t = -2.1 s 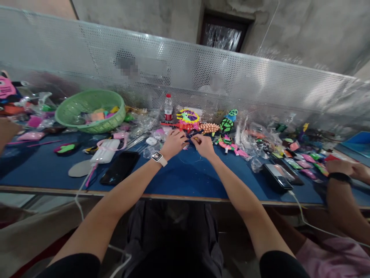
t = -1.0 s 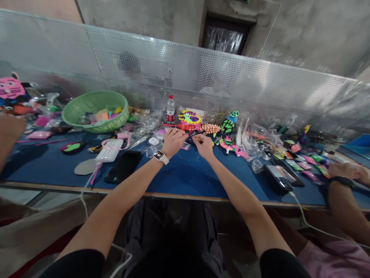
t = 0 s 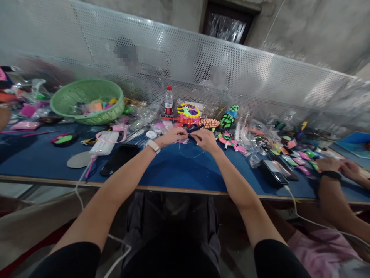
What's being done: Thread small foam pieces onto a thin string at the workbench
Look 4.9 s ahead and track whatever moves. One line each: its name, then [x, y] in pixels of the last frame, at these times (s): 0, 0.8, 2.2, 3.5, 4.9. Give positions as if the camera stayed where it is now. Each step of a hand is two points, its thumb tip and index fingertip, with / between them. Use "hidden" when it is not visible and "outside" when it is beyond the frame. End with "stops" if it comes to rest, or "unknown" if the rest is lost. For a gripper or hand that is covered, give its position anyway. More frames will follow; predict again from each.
left hand: [188, 137]/[187, 139] [187, 135]/[187, 138] [186, 131]/[187, 131] [186, 131]/[188, 133] [189, 134]/[188, 136]

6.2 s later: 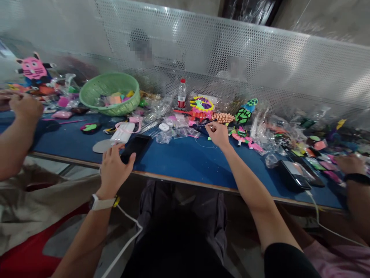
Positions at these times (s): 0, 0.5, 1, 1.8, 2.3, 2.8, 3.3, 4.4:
left hand: [132, 154]/[126, 147] [133, 152]/[127, 140] [132, 150]/[127, 138] [129, 148]/[131, 140] [140, 154]/[135, 140] [161, 169]/[164, 167] [172, 138]/[174, 132] [160, 135]/[159, 124]

